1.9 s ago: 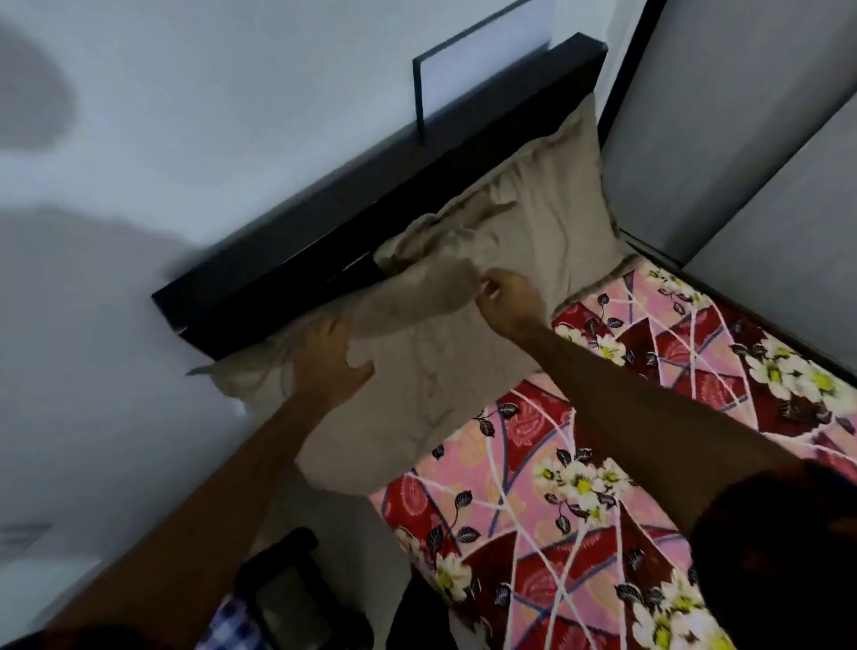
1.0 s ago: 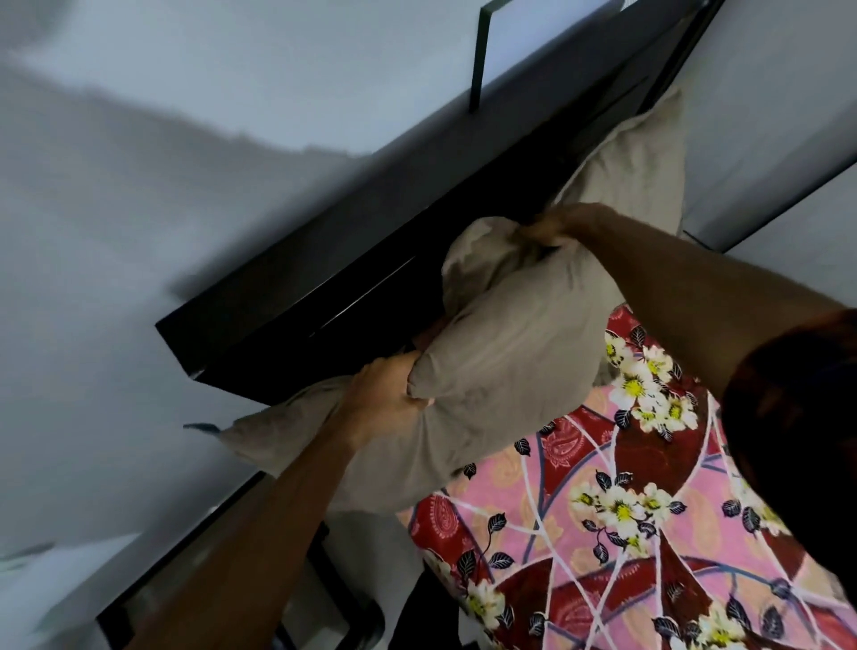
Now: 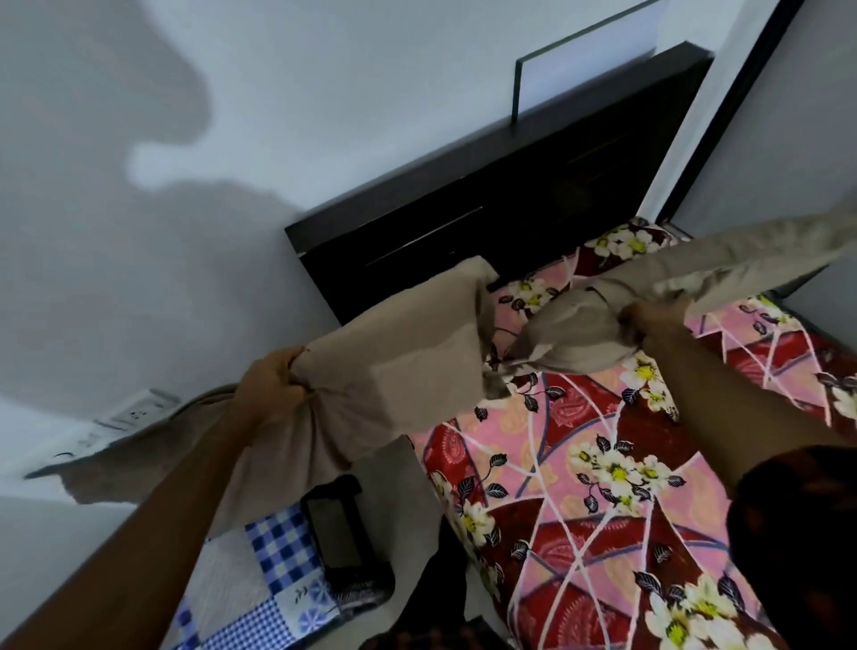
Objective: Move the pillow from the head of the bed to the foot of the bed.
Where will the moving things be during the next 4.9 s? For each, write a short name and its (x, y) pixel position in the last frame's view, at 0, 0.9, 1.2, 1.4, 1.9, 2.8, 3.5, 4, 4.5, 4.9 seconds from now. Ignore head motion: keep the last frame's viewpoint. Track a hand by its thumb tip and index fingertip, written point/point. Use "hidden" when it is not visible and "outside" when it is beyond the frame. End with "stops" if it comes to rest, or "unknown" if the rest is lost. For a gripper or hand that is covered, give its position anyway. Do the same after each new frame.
beige pillow: (301, 415) (543, 239) (572, 242) (573, 229) (651, 270) outside hidden outside outside outside
beige pillow: (663, 292) (639, 314) (645, 324) (647, 309) (766, 361) outside hidden outside outside outside
left hand: (312, 388)/(308, 355) (560, 204)/(552, 199) (606, 196)/(601, 189) (613, 177)/(610, 171) (712, 232)/(706, 207) outside unknown
right hand: (629, 319)/(669, 301) (667, 253)/(735, 310) (661, 278)/(719, 302) (678, 259)/(713, 257) (784, 308)/(856, 291) unknown

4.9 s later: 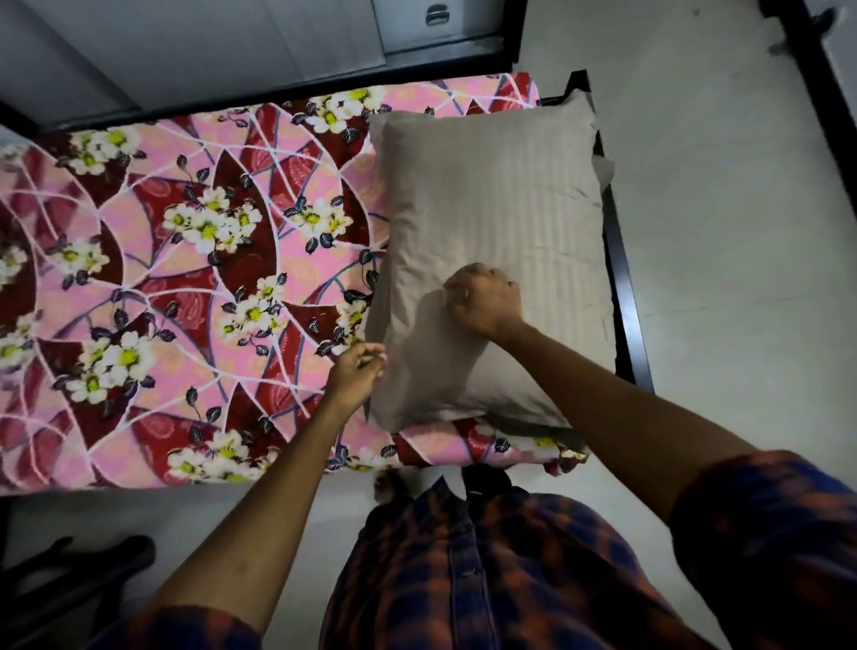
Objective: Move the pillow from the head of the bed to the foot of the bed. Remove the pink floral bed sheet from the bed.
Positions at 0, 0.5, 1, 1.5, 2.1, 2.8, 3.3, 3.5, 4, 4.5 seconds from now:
left hand: (379, 361)/(385, 353) (263, 489)/(265, 483) outside outside outside outside outside outside outside outside
right hand: (449, 299)/(446, 287) (342, 427)/(344, 428) (156, 588)/(160, 581) (16, 567)/(17, 567) outside outside outside outside outside outside

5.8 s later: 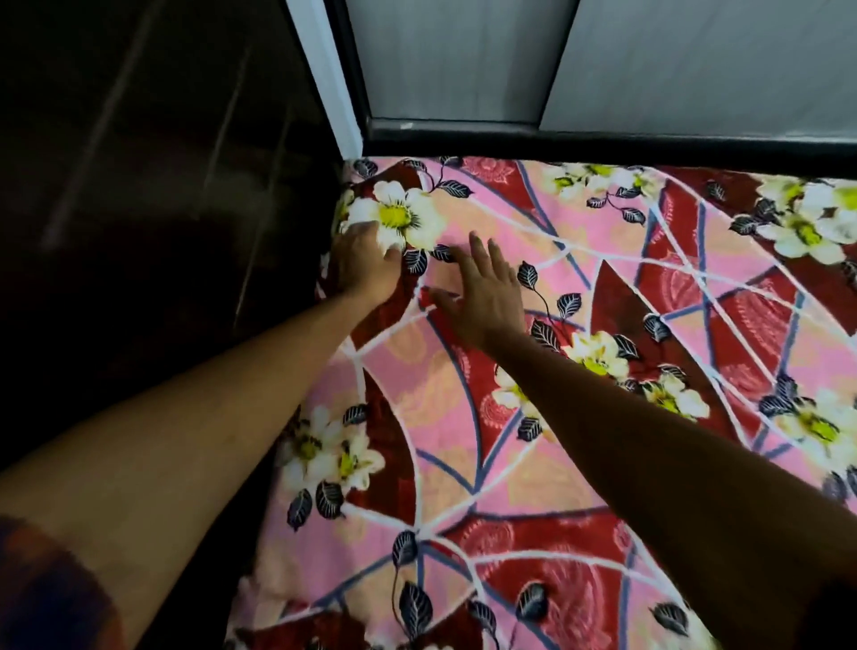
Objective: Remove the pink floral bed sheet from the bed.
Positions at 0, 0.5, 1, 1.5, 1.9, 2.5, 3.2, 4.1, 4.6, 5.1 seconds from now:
left hand: (394, 241)/(373, 221) (385, 184)/(379, 185) (391, 182)/(391, 201) (458, 212)/(458, 234) (413, 278)/(363, 243) (411, 239)/(420, 236) (392, 373)/(400, 356) outside outside outside
right hand: (432, 287)/(458, 245) (429, 281)/(454, 242) (432, 275)/(451, 236) (486, 305)/(492, 287) (482, 392)/(499, 327) (475, 395)/(482, 336) (489, 400)/(496, 352) outside outside unknown

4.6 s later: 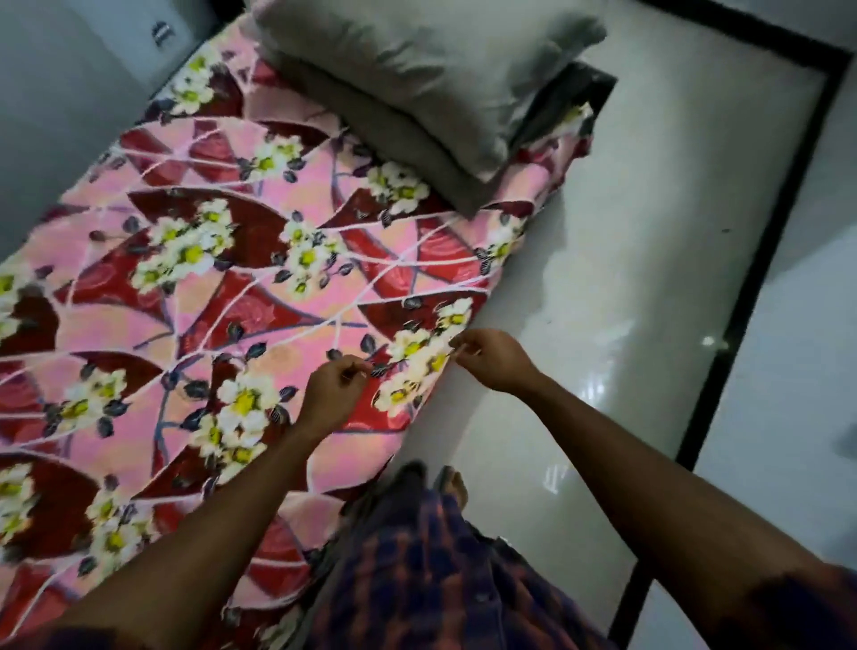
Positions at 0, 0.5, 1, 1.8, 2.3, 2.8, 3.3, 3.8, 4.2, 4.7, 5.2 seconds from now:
pink floral bed sheet: (228, 322) (228, 322) (228, 322) (563, 110) (554, 134) (579, 89) (570, 87) (564, 113) (568, 89) (227, 51) (227, 51)
left hand: (362, 380)/(371, 376) (488, 175)/(497, 172) (567, 45)/(574, 43) (585, 69)/(581, 76) (574, 98)/(567, 108) (594, 74)/(593, 87) (597, 59)/(593, 64) (584, 88)/(569, 91) (587, 53)/(578, 59) outside outside
right hand: (454, 357)/(451, 350) (565, 177)/(558, 179) (622, 32)/(614, 38) (597, 97)/(600, 108) (593, 116)/(588, 135) (611, 63)/(609, 68) (592, 54)/(580, 64) (588, 97)/(584, 104) (627, 41)/(622, 38) outside outside

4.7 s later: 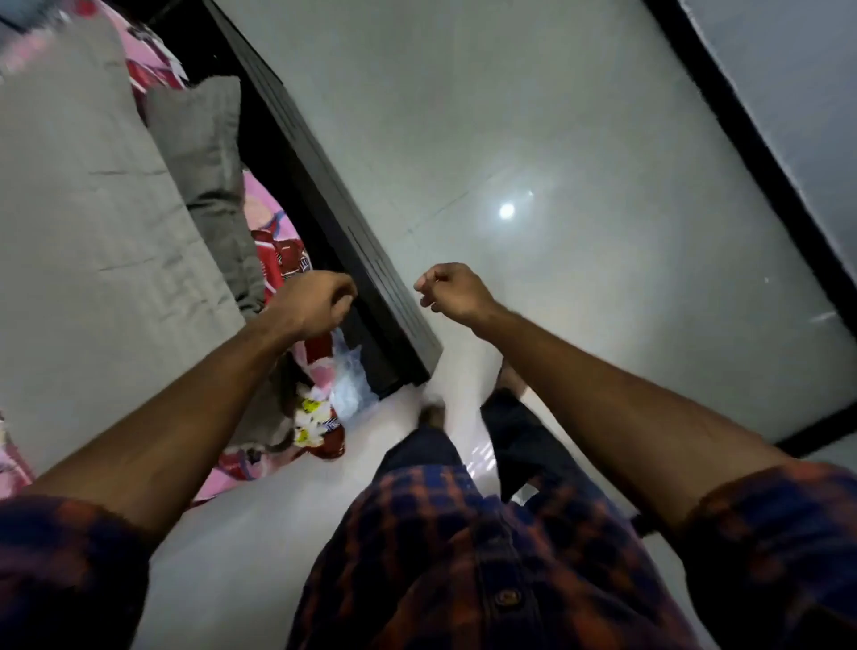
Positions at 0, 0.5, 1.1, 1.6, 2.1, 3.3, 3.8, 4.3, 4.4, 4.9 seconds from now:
pink floral bed sheet: (281, 268) (281, 268) (281, 268) (281, 268) (37, 189) outside outside stops
left hand: (346, 296)/(351, 295) (307, 163)/(312, 167) outside outside outside/(87, 1) (46, 35)/(44, 44) outside (94, 180)/(90, 200) (132, 221)/(126, 243) (126, 332)/(114, 336)
right hand: (424, 285)/(417, 297) (366, 121)/(362, 130) outside outside outside outside/(56, 7) outside (144, 41)/(153, 47) (174, 81)/(182, 80) (103, 235)/(162, 232)

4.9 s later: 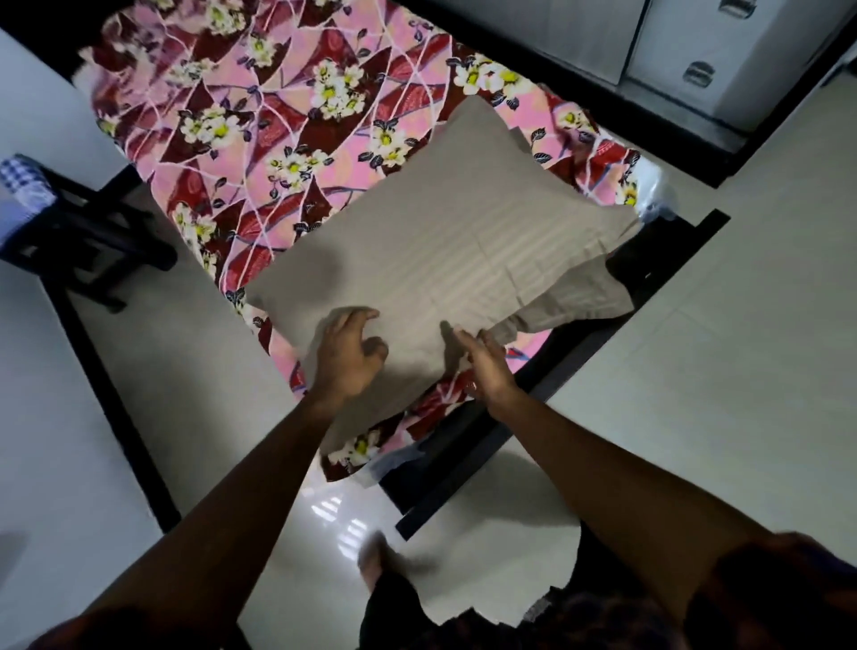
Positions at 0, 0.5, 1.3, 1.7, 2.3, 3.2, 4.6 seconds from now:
pink floral bed sheet: (301, 141) (301, 141) (301, 141) (301, 141) (279, 128) (323, 159) (360, 198)
left hand: (380, 343)/(376, 323) (276, 380)/(279, 353) (164, 257)/(165, 247) (159, 176)/(158, 173) (156, 132)/(157, 142) (214, 131)/(219, 132) (279, 123)/(289, 116)
right hand: (450, 320)/(469, 327) (322, 376)/(354, 348) (220, 254)/(219, 228) (195, 205)/(196, 184) (175, 150)/(179, 123) (252, 188)/(263, 190) (333, 177)/(335, 183)

